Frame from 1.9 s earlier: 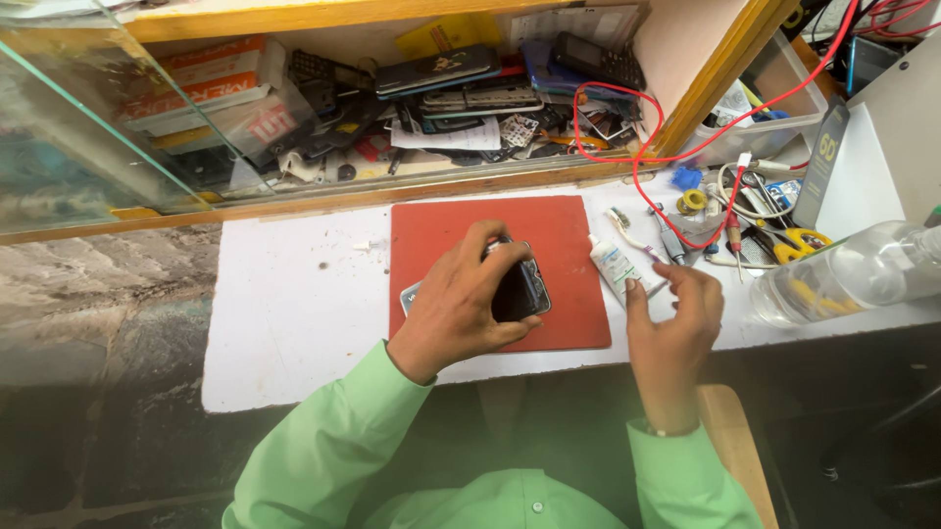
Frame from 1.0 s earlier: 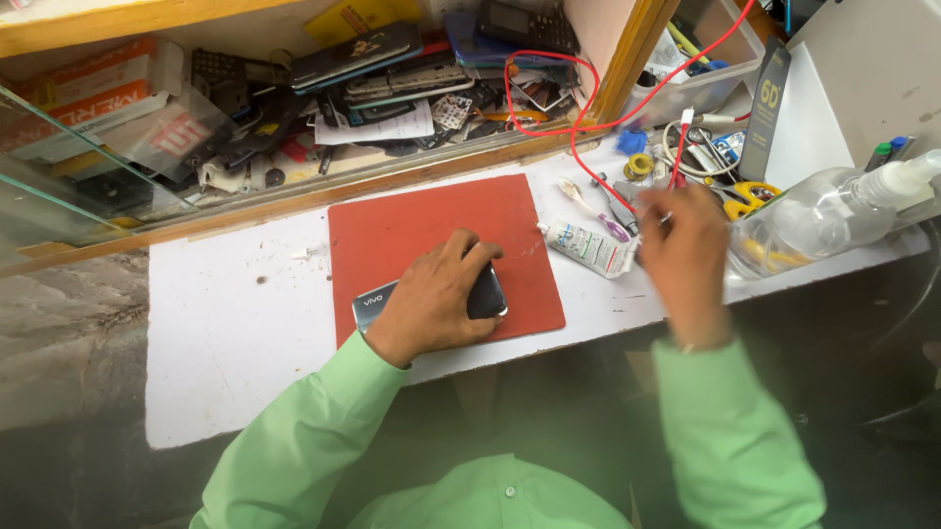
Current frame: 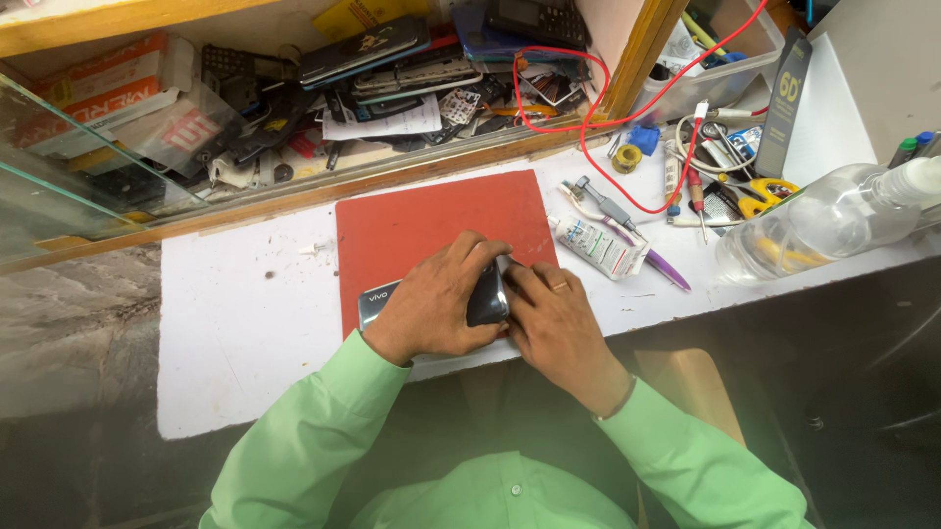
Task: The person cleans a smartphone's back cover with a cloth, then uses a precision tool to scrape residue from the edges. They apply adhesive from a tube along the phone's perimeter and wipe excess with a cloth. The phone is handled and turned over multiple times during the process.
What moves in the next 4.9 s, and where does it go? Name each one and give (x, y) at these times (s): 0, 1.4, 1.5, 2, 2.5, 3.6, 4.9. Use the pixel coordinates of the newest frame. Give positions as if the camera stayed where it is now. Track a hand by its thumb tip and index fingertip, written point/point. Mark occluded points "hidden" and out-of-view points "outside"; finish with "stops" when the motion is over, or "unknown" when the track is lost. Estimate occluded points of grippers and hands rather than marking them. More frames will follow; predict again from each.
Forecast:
grey cloth: (504, 267) (507, 282) (518, 302) (519, 302) (529, 328) (531, 266) (538, 301)
right hand: (512, 316)/(503, 283) (510, 341)/(498, 300) (522, 358)/(506, 309) (511, 359)/(505, 306) (549, 345)/(523, 317) (539, 287)/(542, 274) (621, 220)/(622, 207)

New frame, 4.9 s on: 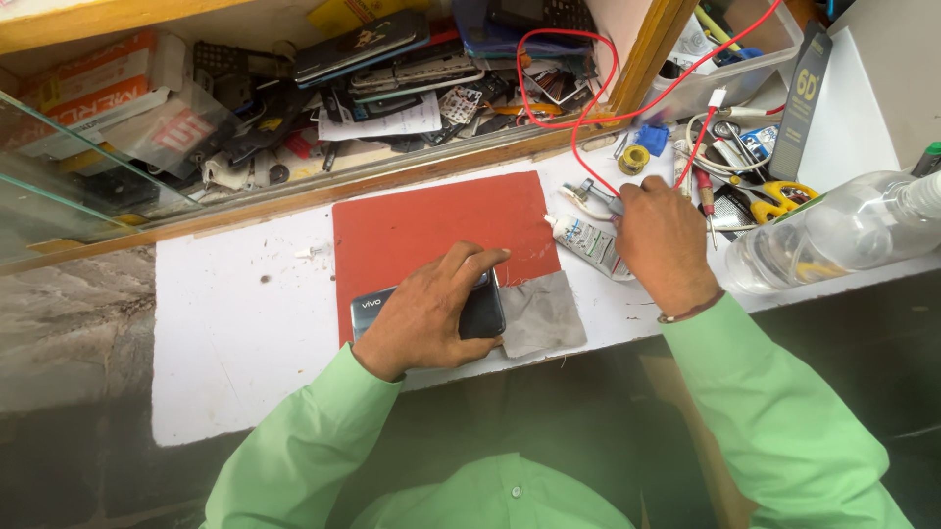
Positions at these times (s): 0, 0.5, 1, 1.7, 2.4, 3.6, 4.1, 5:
grey precision knife: (603, 200) (607, 214) (612, 209) (557, 308) (555, 313) stops
right hand: (627, 222)/(629, 208) (633, 220)/(632, 210) (633, 232)/(630, 207) (540, 313)/(539, 295) (535, 315)/(534, 293) stops

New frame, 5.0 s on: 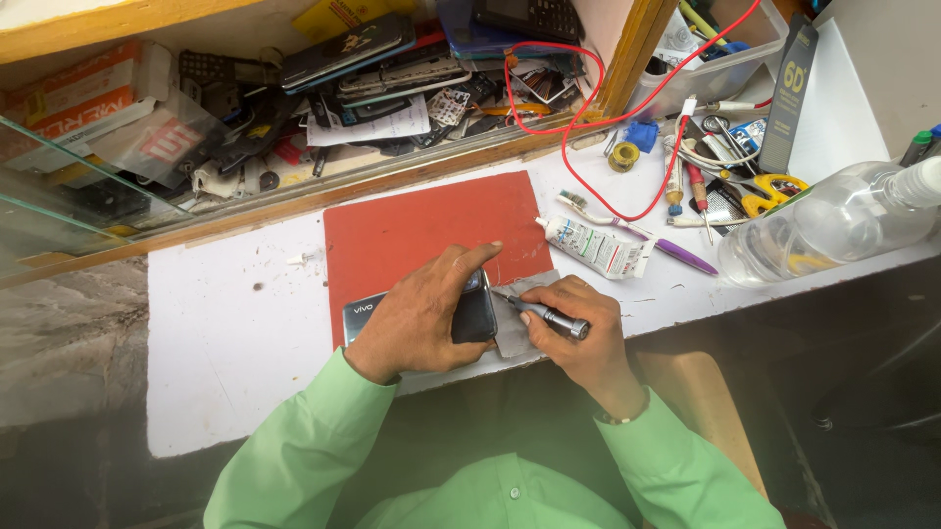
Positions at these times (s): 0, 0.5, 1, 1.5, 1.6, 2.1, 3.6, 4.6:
white adhesive tube: (597, 248) (597, 248) (597, 248) (597, 248) (597, 248) hidden (669, 264) (561, 285)
grey cloth: (525, 316) (525, 316) (525, 316) (527, 303) (543, 297) (585, 263) (664, 190) (664, 190)
grey precision knife: (547, 314) (554, 316) (580, 312) (537, 336) (581, 310) (632, 252) (635, 211) (635, 211)
right hand: (529, 319)/(527, 296) (534, 319)/(533, 297) (548, 306)/(547, 300) (525, 340)/(534, 323) (563, 308)/(572, 301) (610, 239)/(636, 250) (688, 283)/(690, 238) (575, 301)/(579, 271)

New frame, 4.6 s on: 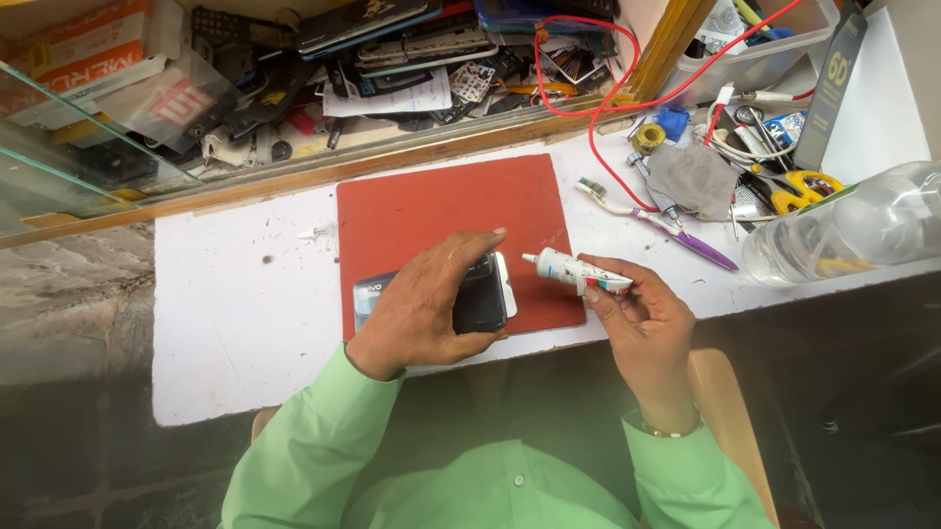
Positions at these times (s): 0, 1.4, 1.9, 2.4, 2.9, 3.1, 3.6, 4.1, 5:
dark vivo smartphone: (432, 300) (434, 298) (435, 302) (439, 313) (431, 291) (397, 268) (314, 251) (419, 272) (448, 295)
white adhesive tube: (579, 273) (618, 339) (576, 356) (541, 404) (549, 401) (509, 402) (490, 360) (556, 372) (625, 315)
left hand: (497, 335)/(501, 233) (493, 324)/(522, 226) (495, 328)/(525, 231) (496, 362)/(543, 261) (480, 338)/(459, 209) (434, 322)/(372, 172) (283, 251)/(243, 125) (463, 319)/(405, 179) (515, 327)/(532, 218)
right hand: (591, 291)/(597, 260) (651, 338)/(630, 315) (601, 342)/(571, 319) (558, 378)/(520, 342) (565, 366)/(501, 309) (521, 368)/(458, 298) (501, 328)/(447, 275) (569, 339)/(492, 278) (634, 331)/(640, 294)

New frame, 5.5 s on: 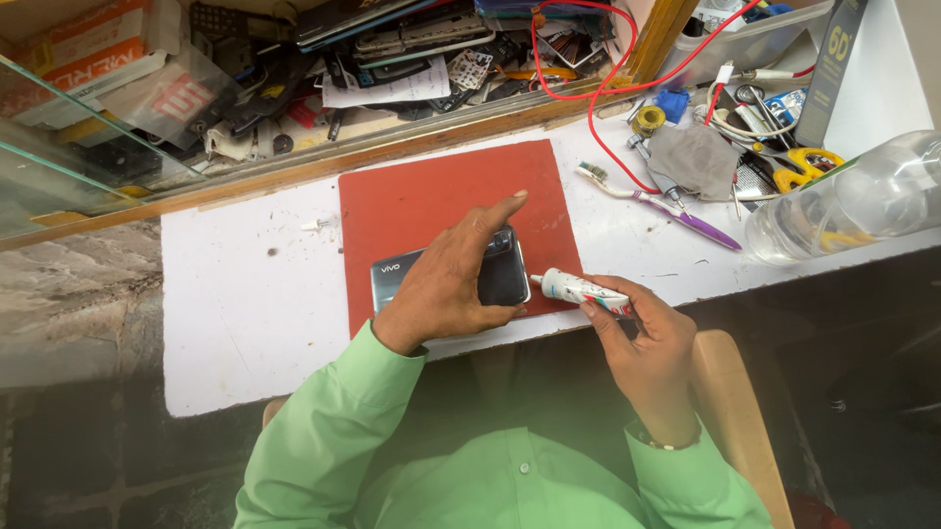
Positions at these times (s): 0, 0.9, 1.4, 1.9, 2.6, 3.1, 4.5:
dark vivo smartphone: (450, 279) (449, 279) (449, 279) (449, 278) (450, 288) (453, 277) (386, 244)
white adhesive tube: (584, 292) (582, 296) (581, 295) (581, 304) (591, 320) (618, 329) (463, 239)
left hand: (516, 314)/(521, 196) (520, 314)/(526, 197) (519, 313)/(524, 197) (520, 313)/(523, 196) (534, 317)/(541, 226) (519, 313)/(534, 249) (419, 266)/(364, 159)
right hand: (587, 304)/(595, 277) (585, 306)/(591, 281) (585, 302)/(592, 280) (587, 313)/(593, 290) (595, 335)/(603, 308) (621, 345)/(636, 320) (494, 248)/(469, 223)

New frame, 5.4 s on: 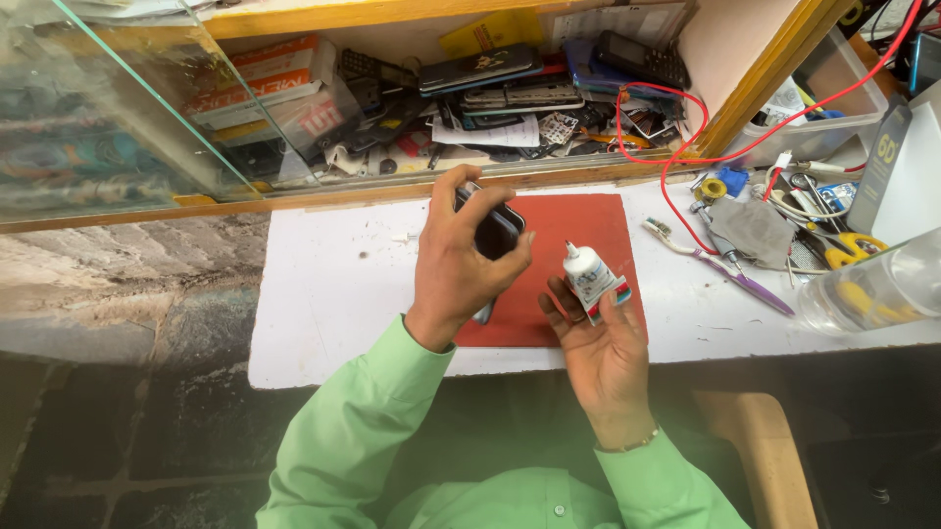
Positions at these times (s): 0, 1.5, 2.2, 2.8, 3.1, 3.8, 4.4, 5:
dark vivo smartphone: (488, 242) (480, 210) (513, 244) (519, 270) (521, 278) (529, 287) (530, 287) (533, 298)
white adhesive tube: (594, 281) (665, 265) (665, 265) (665, 265) (665, 265) (666, 263) (699, 331) (601, 397)
left hand: (530, 238)/(509, 193) (491, 168)/(463, 162) (453, 251)/(435, 175) (484, 296)/(467, 225) (486, 307)/(469, 236) (484, 318)/(466, 249) (485, 317)/(462, 252) (492, 341)/(466, 271)
right hand: (613, 295)/(595, 267) (472, 253)/(508, 210) (524, 302)/(532, 189) (543, 327)/(523, 217) (544, 334)/(527, 225) (699, 280)/(732, 258) (750, 395)/(732, 351) (613, 417)/(625, 384)

